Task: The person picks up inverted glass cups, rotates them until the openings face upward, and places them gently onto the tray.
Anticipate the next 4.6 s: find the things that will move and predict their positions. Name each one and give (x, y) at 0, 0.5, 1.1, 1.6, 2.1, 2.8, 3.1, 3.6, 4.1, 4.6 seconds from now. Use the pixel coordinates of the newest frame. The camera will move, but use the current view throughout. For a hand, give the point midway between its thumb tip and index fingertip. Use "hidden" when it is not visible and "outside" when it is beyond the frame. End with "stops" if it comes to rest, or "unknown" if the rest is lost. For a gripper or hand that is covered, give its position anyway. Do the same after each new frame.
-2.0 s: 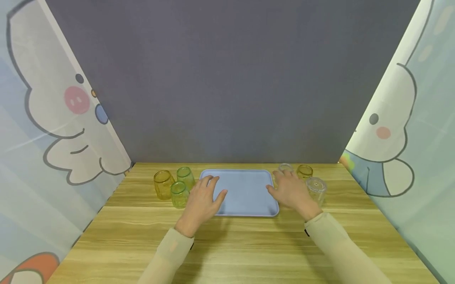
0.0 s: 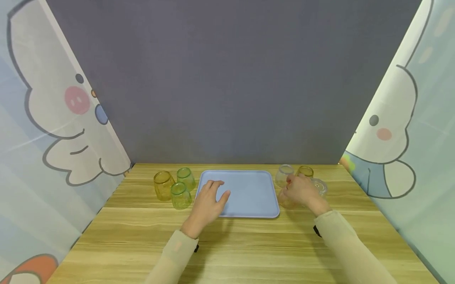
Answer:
pink glass cup: (287, 198) (285, 196) (278, 193) (275, 191) (271, 188) (264, 186) (262, 186) (258, 187) (253, 189) (248, 191)
left hand: (226, 190) (226, 189) (224, 185) (223, 184) (223, 182) (225, 180) (225, 180) (226, 180) (228, 181) (233, 185)
right hand: (289, 188) (289, 185) (284, 185) (283, 185) (281, 183) (274, 183) (272, 184) (268, 184) (264, 187) (258, 190)

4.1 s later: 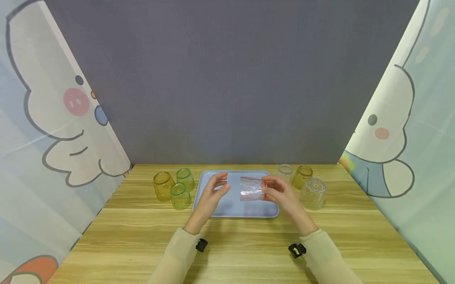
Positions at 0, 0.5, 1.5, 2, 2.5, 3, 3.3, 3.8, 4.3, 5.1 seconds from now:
pink glass cup: (252, 189) (247, 192) (243, 194) (243, 195) (241, 194) (235, 192) (233, 190) (227, 183) (218, 173) (211, 163)
left hand: (227, 181) (232, 185) (234, 189) (233, 191) (230, 189) (226, 188) (225, 186) (219, 179) (211, 169) (206, 158)
right hand: (263, 187) (257, 190) (252, 191) (251, 191) (254, 191) (265, 193) (273, 190) (285, 186) (295, 184) (305, 184)

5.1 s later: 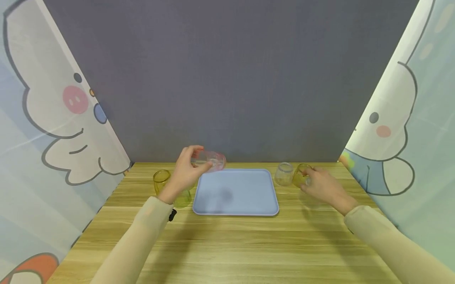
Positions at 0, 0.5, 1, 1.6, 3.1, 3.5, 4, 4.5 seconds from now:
left hand: (206, 157) (206, 151) (208, 149) (210, 153) (212, 164) (213, 167) stops

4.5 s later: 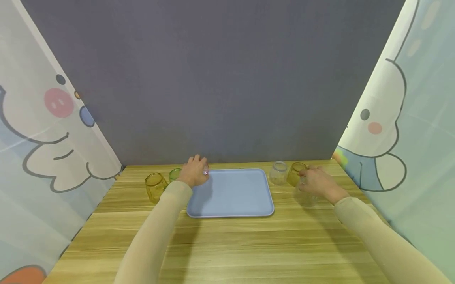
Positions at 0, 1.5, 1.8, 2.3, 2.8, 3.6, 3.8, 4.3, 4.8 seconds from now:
large clear glass cup: (306, 193) (307, 193) (306, 193) (305, 193) (302, 192) (293, 190) (290, 188) (284, 183) (278, 177)
left hand: (205, 171) (205, 168) (204, 170) (201, 170) (200, 170) (200, 174) (200, 177) (200, 181) (198, 175)
right hand: (303, 183) (302, 183) (303, 183) (303, 183) (303, 183) (297, 181) (296, 178) (291, 174) (289, 169)

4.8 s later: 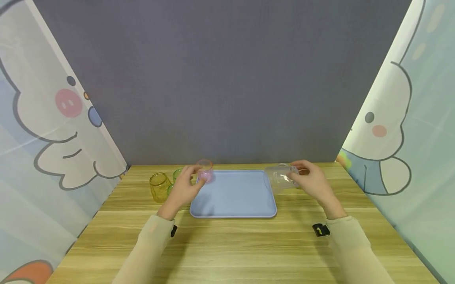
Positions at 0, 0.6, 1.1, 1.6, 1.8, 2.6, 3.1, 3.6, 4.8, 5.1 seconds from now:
large clear glass cup: (282, 178) (273, 174) (268, 171) (263, 171) (260, 172) (251, 177) (246, 180) (243, 183) (240, 184) (239, 184)
left hand: (202, 175) (205, 173) (205, 170) (208, 170) (211, 171) (217, 173) (222, 174) (226, 176) stops
right hand: (292, 171) (286, 168) (282, 166) (278, 167) (275, 169) (265, 173) (260, 175) (256, 177) (253, 179) (251, 179)

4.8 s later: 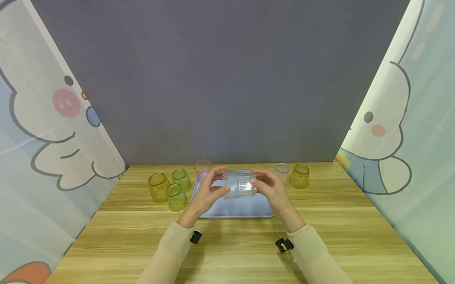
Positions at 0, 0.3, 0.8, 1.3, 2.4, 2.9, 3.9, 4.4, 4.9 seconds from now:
large clear glass cup: (240, 184) (239, 184) (237, 183) (236, 182) (233, 180) (229, 180) (220, 181) (215, 184) (213, 187)
left hand: (228, 178) (227, 179) (225, 177) (224, 176) (222, 175) (221, 176) (218, 179) (216, 181) (215, 184)
right hand: (252, 179) (251, 179) (250, 178) (249, 176) (246, 178) (251, 179) (265, 178) (269, 176) (271, 175)

